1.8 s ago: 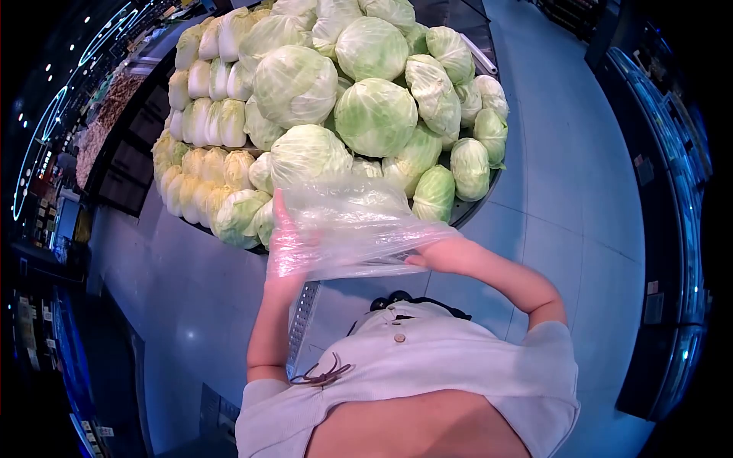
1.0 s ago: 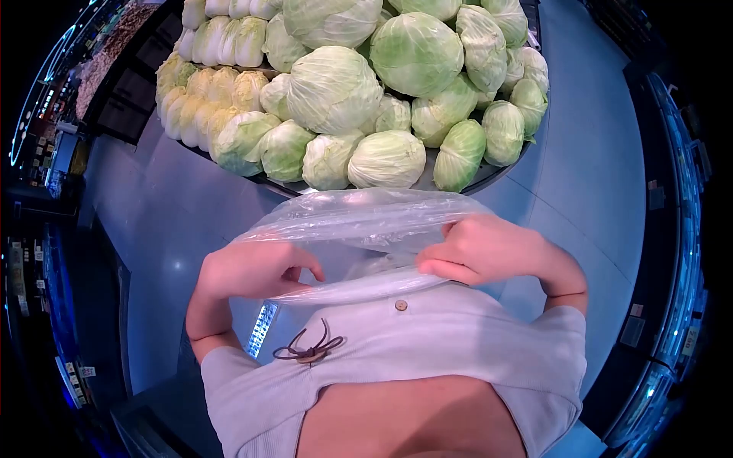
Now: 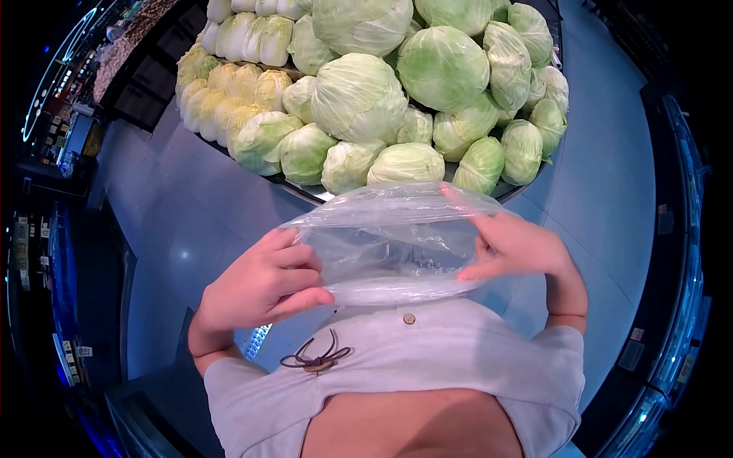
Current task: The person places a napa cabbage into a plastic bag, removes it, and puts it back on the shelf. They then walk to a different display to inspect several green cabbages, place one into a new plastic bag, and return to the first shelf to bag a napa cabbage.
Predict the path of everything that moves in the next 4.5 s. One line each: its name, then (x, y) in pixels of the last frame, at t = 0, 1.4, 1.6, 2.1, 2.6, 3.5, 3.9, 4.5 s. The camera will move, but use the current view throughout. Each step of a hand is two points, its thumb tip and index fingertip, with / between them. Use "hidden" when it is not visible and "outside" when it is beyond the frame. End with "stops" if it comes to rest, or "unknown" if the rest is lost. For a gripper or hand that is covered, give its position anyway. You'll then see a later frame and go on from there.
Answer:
clear plastic bag: (389, 244) (252, 88) (261, 89) (268, 110) (261, 118) (259, 113) (256, 104) (531, 108)
left hand: (328, 298)/(311, 287) (226, 98)/(224, 93) (236, 96)/(236, 87) (227, 100)/(228, 97) (210, 120)/(210, 116) (254, 142)/(256, 151) (234, 136)/(230, 137) (548, 187)/(552, 171)
right hand: (462, 274)/(448, 195) (273, 80)/(280, 57) (275, 70)/(289, 54) (310, 167)/(310, 158) (396, 227)/(397, 221) (438, 286)/(439, 273) (445, 235)/(445, 221) (546, 174)/(533, 143)

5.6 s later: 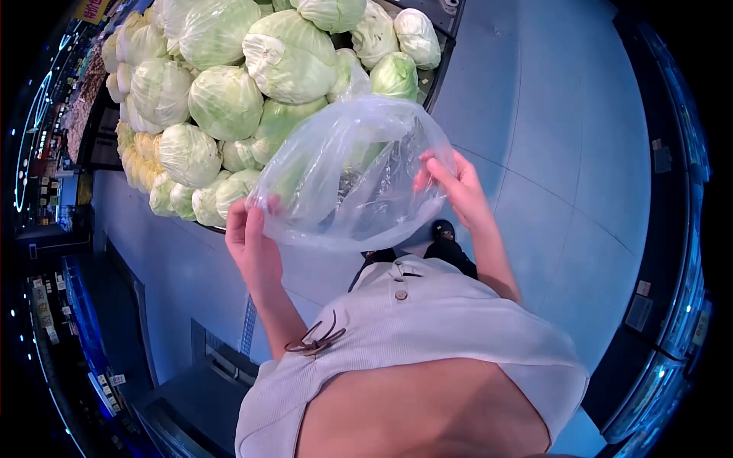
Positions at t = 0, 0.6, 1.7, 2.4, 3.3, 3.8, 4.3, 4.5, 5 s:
clear plastic bag: (349, 174) (522, 101) outside (420, 11) (418, 6) outside outside stops
left hand: (250, 210)/(253, 204) (482, 68)/(477, 68) outside (419, 11)/(407, 7) (422, 10)/(399, 2) outside (468, 111)/(462, 110) (465, 162)/(459, 162) (356, 239)/(351, 238)
right hand: (430, 164)/(421, 164) (565, 118)/(555, 114) outside outside outside outside (491, 93)/(490, 100) (473, 133)/(469, 139) (310, 205)/(300, 205)

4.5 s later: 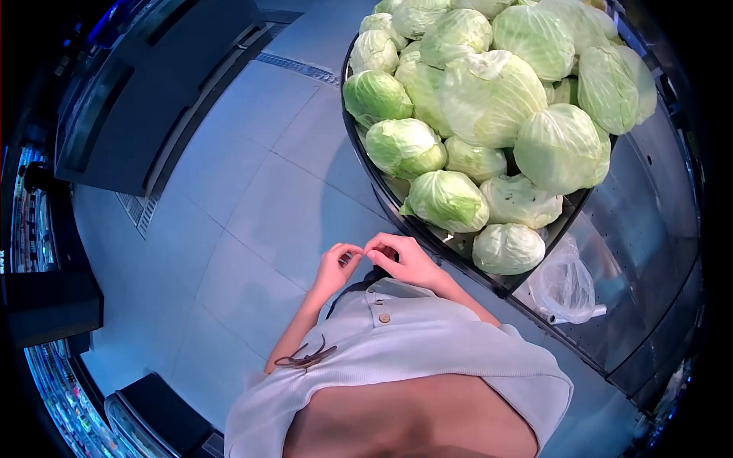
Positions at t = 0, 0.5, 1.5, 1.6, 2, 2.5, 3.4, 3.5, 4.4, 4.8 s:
green cabbage with a pale side: (376, 98) (376, 98) (378, 98) (377, 96) (370, 84) (363, 65) (340, 64) (341, 69) (320, 135) (355, 262)
left hand: (359, 256)/(361, 251) (308, 137)/(311, 134) (348, 97)/(391, 67) (351, 95)/(389, 69) (344, 83)/(371, 53) (336, 29)/(358, 36) (344, 32)/(353, 44) (342, 41)/(352, 52) (328, 118)/(340, 141) (369, 251)/(375, 275)
right hand: (372, 256)/(368, 252) (333, 91)/(335, 84) (388, 87)/(400, 89) (384, 84)/(398, 82) (381, 82)/(403, 86) (382, 68)/(387, 69) (362, 50)/(345, 49) (349, 52)/(338, 63) (279, 125)/(326, 147) (313, 275)/(362, 316)

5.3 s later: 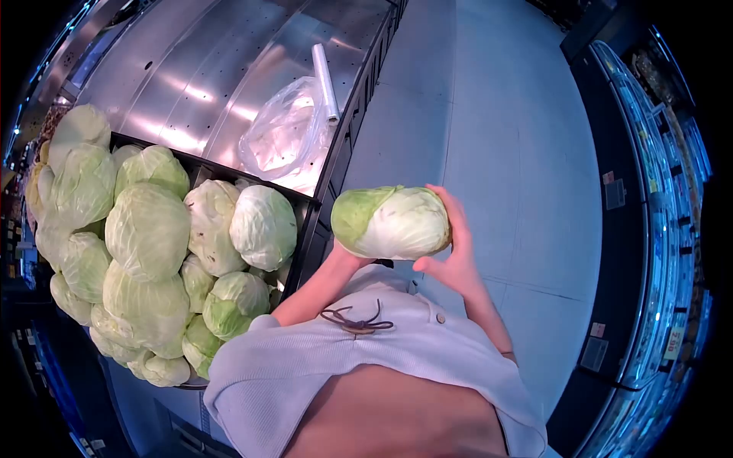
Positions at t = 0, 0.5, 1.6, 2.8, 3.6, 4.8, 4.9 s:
clear plastic bag: (283, 128) (283, 128) (259, 113) (276, 126) (298, 111) (266, 178) (266, 178)
green cabbage with a pale side: (389, 222) (355, 93) (282, 130) (284, 135) (284, 141) stops
left hand: (361, 203)/(385, 196) (316, 93)/(316, 83) (297, 133)/(261, 119) (318, 150)/(284, 138) (336, 162)/(296, 152) (312, 375)/(305, 378) (296, 397)/(290, 397)
right hand: (404, 266)/(433, 189) (402, 67)/(360, 61) (287, 99)/(265, 83) (290, 90)/(284, 89) (353, 93)/(345, 88) (289, 386)/(284, 387) (272, 402)/(267, 403)

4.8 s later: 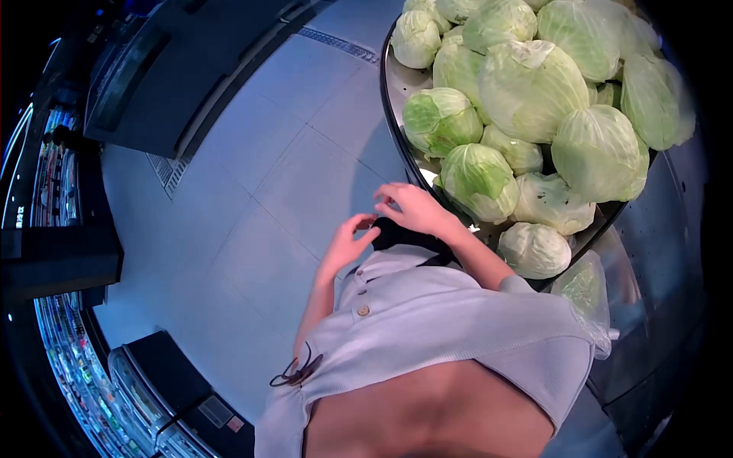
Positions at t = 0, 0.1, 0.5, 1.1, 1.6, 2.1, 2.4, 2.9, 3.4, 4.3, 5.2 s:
left hand: (378, 231)/(375, 218) (357, 199)/(357, 187) (385, 113)/(389, 105) (416, 111)/(437, 86) (430, 115)/(436, 111) (474, 150)/(486, 146) (480, 161)/(501, 148) (475, 172)/(506, 156) (470, 181)/(509, 160) (478, 187)/(511, 166) (480, 188)/(511, 171)
right hand: (382, 208)/(380, 198) (368, 177)/(367, 168) (394, 123)/(390, 134) (400, 150)/(392, 149) (464, 200)/(469, 205) (489, 190)/(493, 199) (477, 204)/(480, 212) (485, 196)/(491, 203) (498, 193)/(507, 202) (495, 223)/(499, 225) (434, 185)/(442, 190)

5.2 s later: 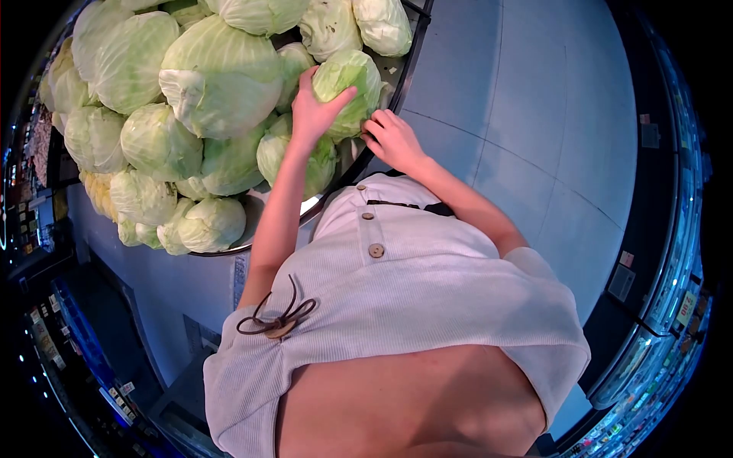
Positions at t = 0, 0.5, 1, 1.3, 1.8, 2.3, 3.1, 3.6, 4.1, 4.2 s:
round green cabbage: (295, 157) (295, 157) (295, 157) (295, 157) (295, 157) (295, 157) (295, 157) (293, 157) (290, 172) (290, 174)
left hand: (355, 90)/(317, 69) (367, 86)/(330, 64) (379, 73)/(344, 60) (387, 49)/(340, 42) (370, 75)/(338, 45) (365, 76)/(336, 47) (263, 156)/(255, 146) (301, 171)/(264, 162) (271, 190)/(273, 180) (265, 197)/(273, 184)
right hand: (366, 140)/(368, 130) (361, 138)/(380, 108) (363, 125)/(401, 88) (363, 115)/(401, 84) (354, 117)/(398, 82) (352, 113)/(399, 78) (373, 112)/(379, 101) (318, 148)/(328, 154) (317, 147)/(334, 152) (314, 149)/(331, 148)

